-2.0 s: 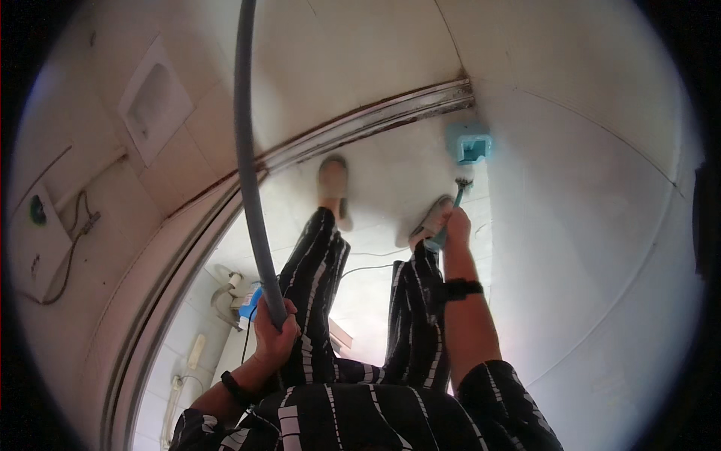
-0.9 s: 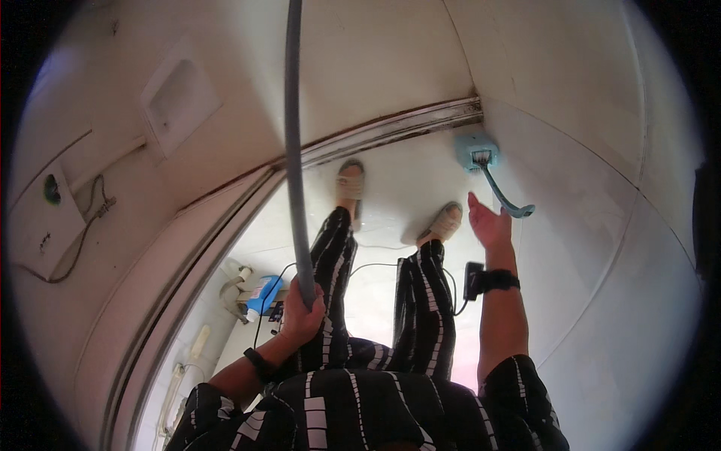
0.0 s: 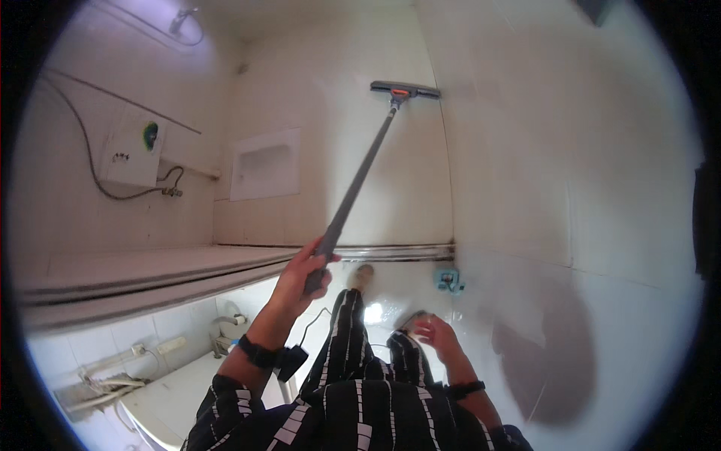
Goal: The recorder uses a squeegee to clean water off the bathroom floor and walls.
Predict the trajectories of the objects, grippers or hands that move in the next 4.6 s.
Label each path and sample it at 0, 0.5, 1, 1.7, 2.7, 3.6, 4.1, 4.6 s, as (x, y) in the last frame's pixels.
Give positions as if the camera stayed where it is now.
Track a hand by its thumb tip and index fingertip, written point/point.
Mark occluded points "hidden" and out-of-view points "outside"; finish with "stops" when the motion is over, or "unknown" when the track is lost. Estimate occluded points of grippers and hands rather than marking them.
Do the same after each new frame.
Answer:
gray long-handled squeegee mop: (367, 163) (376, 164) (353, 152) (380, 76) (346, 140) (339, 29) (339, 26) (312, 112)
left hand: (325, 258)/(329, 237) (356, 262)/(356, 241) (314, 265)/(317, 242) (378, 109)/(371, 112) (271, 305)/(287, 319) (315, 62)/(311, 73) (312, 77)/(308, 73) (239, 267)/(238, 252)
right hand: (431, 313)/(422, 314) (388, 230)/(371, 240) (347, 188)/(345, 193) (382, 93)/(380, 101) (331, 202)/(334, 208) (339, 54)/(343, 63) (342, 48)/(341, 52) (295, 146)/(297, 155)

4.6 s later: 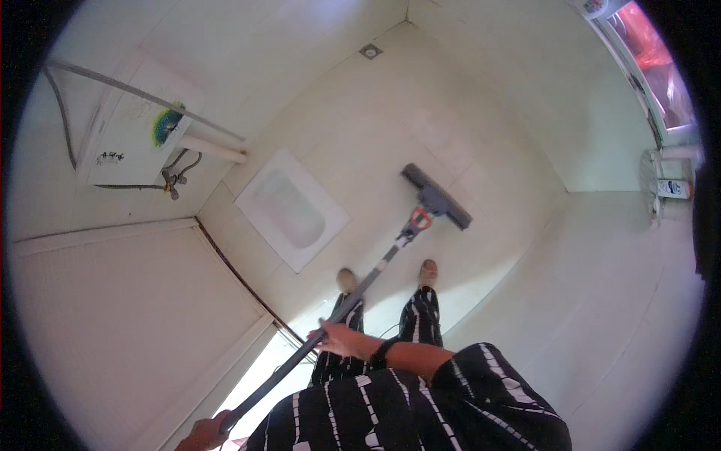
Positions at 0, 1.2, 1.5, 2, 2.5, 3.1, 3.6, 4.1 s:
gray long-handled squeegee mop: (358, 292) (413, 211) (471, 189) (468, 136) (484, 85) (520, 36) (500, 38) (428, 28)
left hand: (230, 432)/(228, 410) (273, 361)/(279, 329) (338, 307)/(352, 267) (333, 107)/(360, 92) outside outside outside outside
right hand: (316, 327)/(312, 330) (389, 222)/(381, 231) (435, 194)/(426, 202) (443, 140)/(431, 144) (471, 103)/(463, 105) (516, 70)/(508, 70) (487, 75)/(493, 61) (425, 69)/(419, 51)

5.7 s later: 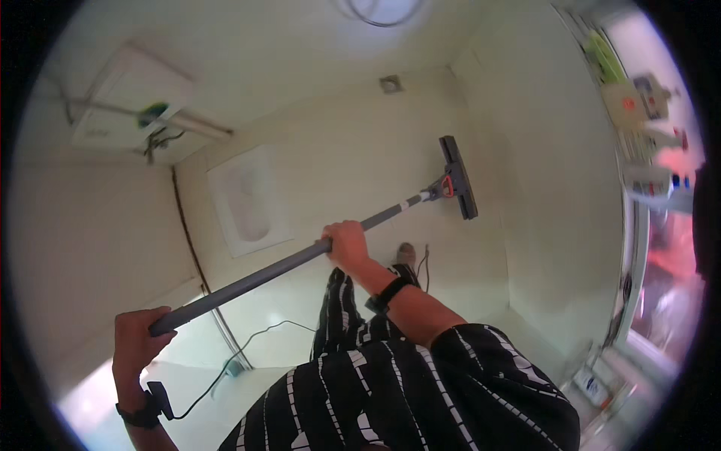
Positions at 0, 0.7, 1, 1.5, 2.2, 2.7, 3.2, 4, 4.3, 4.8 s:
gray long-handled squeegee mop: (347, 232) (388, 289) (421, 295) (407, 311) (219, 329) (165, 317) (235, 351) (337, 333) (253, 342) (159, 322)
left hand: (171, 332)/(164, 306) (250, 296)/(249, 278) (327, 332)/(334, 302) (314, 362)/(308, 363) (113, 402)/(115, 402) unknown
right hand: (324, 241)/(324, 239) (384, 275)/(388, 275) (411, 276)/(415, 276) (417, 282)/(425, 278) (261, 292)/(257, 286) (170, 312)/(164, 310) (240, 317)/(236, 311) (371, 297)/(377, 297) (299, 295)/(302, 294) (163, 315)/(161, 313)

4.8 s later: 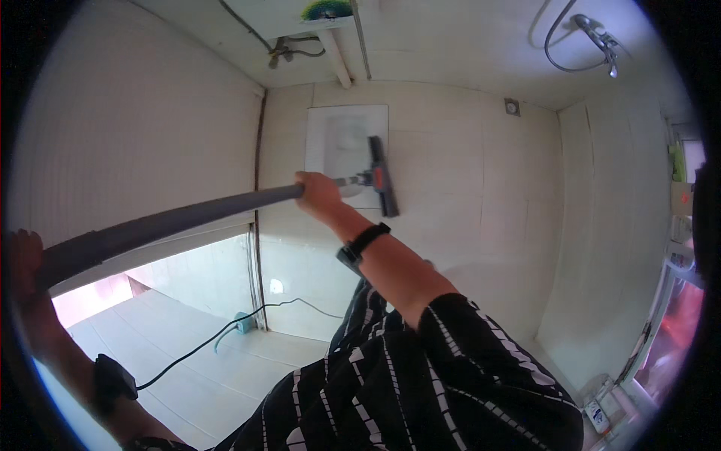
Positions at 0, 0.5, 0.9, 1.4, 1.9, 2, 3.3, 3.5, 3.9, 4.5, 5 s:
gray long-handled squeegee mop: (287, 193) (348, 196) (540, 217) (590, 208) (590, 169) (588, 159) (432, 70) (386, 71) (440, 81) (509, 123) (423, 90)
right hand: (302, 189)/(301, 185) (344, 183)/(351, 183) (498, 202)/(503, 208) (552, 230)/(554, 237) (554, 199)/(557, 202) (553, 191)/(556, 192) (414, 108)/(403, 101) (367, 107)/(358, 102) (415, 109)/(408, 104) (497, 157)/(497, 151) (396, 107)/(390, 101)

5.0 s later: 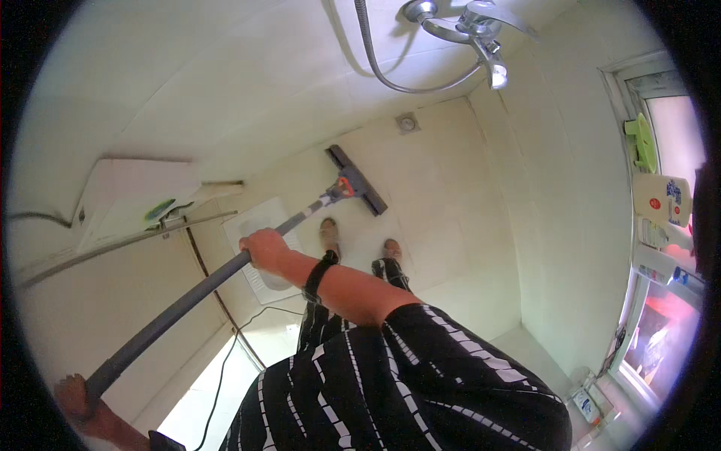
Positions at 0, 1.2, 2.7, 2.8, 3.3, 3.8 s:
gray long-handled squeegee mop: (250, 255) (272, 294) (251, 237) (246, 237) (188, 301) (193, 335)
right hand: (251, 254)/(244, 250) (321, 267)/(314, 260) (315, 202)/(321, 197) (311, 203)/(315, 199) (240, 264)/(237, 265) (227, 310)/(225, 311)

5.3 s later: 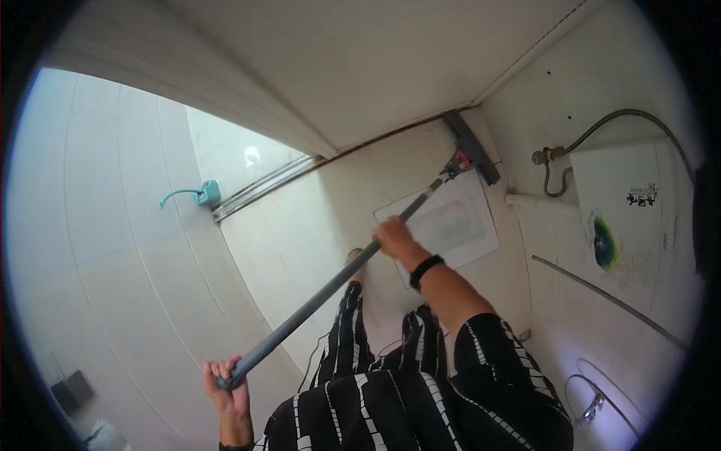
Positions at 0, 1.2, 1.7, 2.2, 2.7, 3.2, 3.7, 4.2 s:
gray long-handled squeegee mop: (368, 251) (406, 248) (401, 278) (416, 301) (389, 295) (397, 331) (409, 385) (355, 430)
left hand: (201, 358)/(213, 373) (260, 369)/(267, 360) (271, 424)/(272, 411) (324, 444)/(322, 439) outside/(384, 449) outside outside outside
right hand: (380, 236)/(376, 236) (404, 241)/(402, 243) (380, 299)/(377, 300) (403, 325)/(398, 322) (390, 319)/(384, 319) (398, 347)/(396, 347) (413, 405)/(410, 402) outside/(355, 450)

